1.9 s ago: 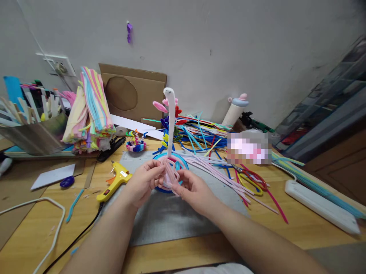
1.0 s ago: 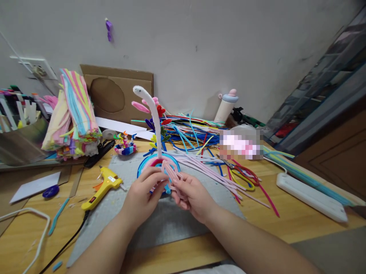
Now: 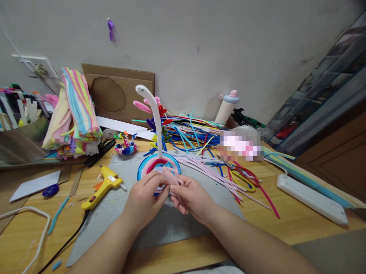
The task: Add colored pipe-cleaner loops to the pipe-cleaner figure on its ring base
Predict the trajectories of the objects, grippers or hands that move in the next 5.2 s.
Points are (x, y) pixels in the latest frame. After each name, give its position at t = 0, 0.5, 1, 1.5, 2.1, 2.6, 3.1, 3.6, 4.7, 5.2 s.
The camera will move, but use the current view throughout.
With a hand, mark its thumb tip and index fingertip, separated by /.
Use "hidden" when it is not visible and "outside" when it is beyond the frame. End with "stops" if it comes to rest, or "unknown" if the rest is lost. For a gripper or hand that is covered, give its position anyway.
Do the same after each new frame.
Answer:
pink pipe-cleaner loop: (172, 178) (173, 173) (169, 174) (170, 172) (171, 172) (168, 172) (168, 174) (168, 173) (157, 177) (153, 175)
left hand: (166, 186)/(170, 187) (161, 180)/(165, 175) (170, 179)/(167, 182) (170, 184)/(172, 183) (167, 182)/(166, 178) (169, 179)/(166, 183) (169, 179)/(167, 184) (169, 178)/(166, 183) (157, 170)/(157, 169) (154, 168)/(149, 159)
right hand: (170, 186)/(169, 188) (171, 183)/(171, 190) (169, 182)/(166, 188) (171, 183)/(169, 186) (170, 182)/(170, 186) (168, 185)/(168, 189) (168, 187)/(169, 191) (168, 186)/(168, 191) (170, 179)/(170, 182) (172, 183)/(170, 177)

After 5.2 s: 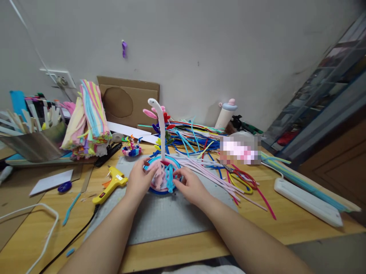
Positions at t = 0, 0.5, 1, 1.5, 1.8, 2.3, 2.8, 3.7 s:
bunch of pale pink pipe cleaners: (208, 173) (208, 173) (208, 173) (208, 173) (208, 173) (208, 173) (208, 173) (199, 161)
left hand: (158, 168)/(153, 160) (167, 183)/(165, 171) (163, 173)/(164, 170) (171, 184)/(174, 181) (179, 195)/(183, 191) (180, 202)/(190, 195) (181, 202)/(188, 202) (183, 208)/(187, 209)
right hand: (174, 182)/(172, 176) (178, 177)/(176, 171) (195, 192)/(193, 196) (201, 193)/(200, 197) (207, 163)/(206, 167) (207, 137)/(203, 133) (196, 156)/(203, 157) (210, 164)/(209, 165)

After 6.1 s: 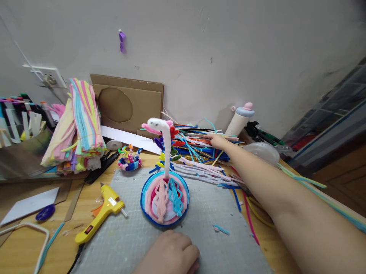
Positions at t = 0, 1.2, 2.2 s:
left hand: (193, 266)/(194, 262) (194, 270)/(194, 262) outside/(194, 263)
right hand: (206, 141)/(202, 137) (211, 131)/(215, 126) (195, 148)/(192, 145)

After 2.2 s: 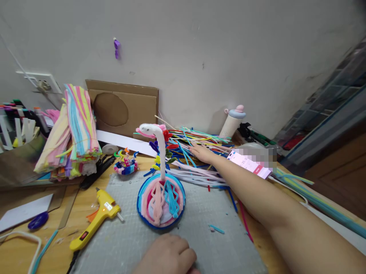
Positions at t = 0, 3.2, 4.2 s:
mint green pipe-cleaner bunch: hidden (188, 139) (200, 122)
left hand: (197, 273)/(190, 263) (184, 257)/(182, 254) unknown
right hand: (191, 150)/(188, 147) (202, 138)/(199, 138) (219, 118)/(214, 118)

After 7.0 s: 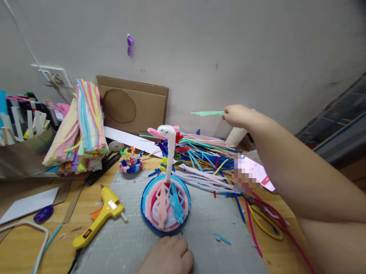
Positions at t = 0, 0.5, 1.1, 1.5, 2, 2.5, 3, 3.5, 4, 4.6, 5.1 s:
mint green pipe-cleaner bunch: (220, 113) (200, 224) (203, 219) (218, 208) (210, 211) (217, 211) (206, 207) (195, 210) (224, 257) (185, 201) outside
single mint green pipe cleaner: hidden hidden hidden hidden hidden hidden (206, 213) (214, 188) (223, 220) stops
left hand: (187, 272)/(187, 267) (175, 237)/(183, 230) (187, 231)/(185, 237) (196, 241)/(192, 250) (184, 230)/(182, 223) (185, 233)/(183, 225) (161, 209)/(167, 205) (135, 196)/(139, 193) (157, 206)/(160, 201) (130, 194)/(133, 190) (164, 214)/(164, 230)
right hand: (216, 108)/(221, 117) (195, 208)/(195, 209) (204, 211)/(205, 207) (212, 212)/(213, 207) (217, 201)/(220, 200) (222, 205)/(223, 200) (212, 202)/(213, 203) (211, 199)/(212, 188) (197, 265)/(182, 230) (250, 193)/(237, 189) (216, 214)/(213, 229)

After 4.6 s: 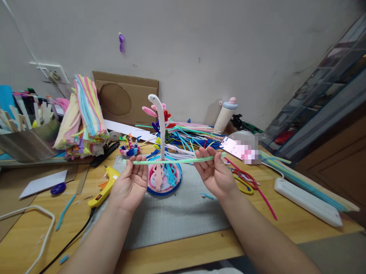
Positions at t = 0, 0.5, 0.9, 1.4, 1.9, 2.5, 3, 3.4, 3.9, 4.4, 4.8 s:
mint green pipe-cleaner bunch: (173, 161) (174, 213) (171, 213) (172, 208) (180, 209) (182, 209) (184, 211) stops
left hand: (130, 163)/(133, 158) (157, 169)/(157, 177) (173, 180)/(171, 187) (171, 181)/(178, 183) (177, 186)/(178, 181) (178, 185)/(175, 190) (178, 184)/(175, 189) (178, 184)/(175, 191) (180, 187)/(178, 188) (177, 185)/(173, 186) (176, 186)/(174, 188)
right hand: (218, 150)/(210, 149) (193, 165)/(191, 173) (179, 184)/(178, 193) (178, 186)/(174, 186) (174, 191)/(179, 198) (173, 193)/(169, 202) (176, 191)/(177, 203) (176, 193)/(177, 204) (175, 194)/(174, 207) (180, 184)/(180, 192) (177, 189)/(170, 198)

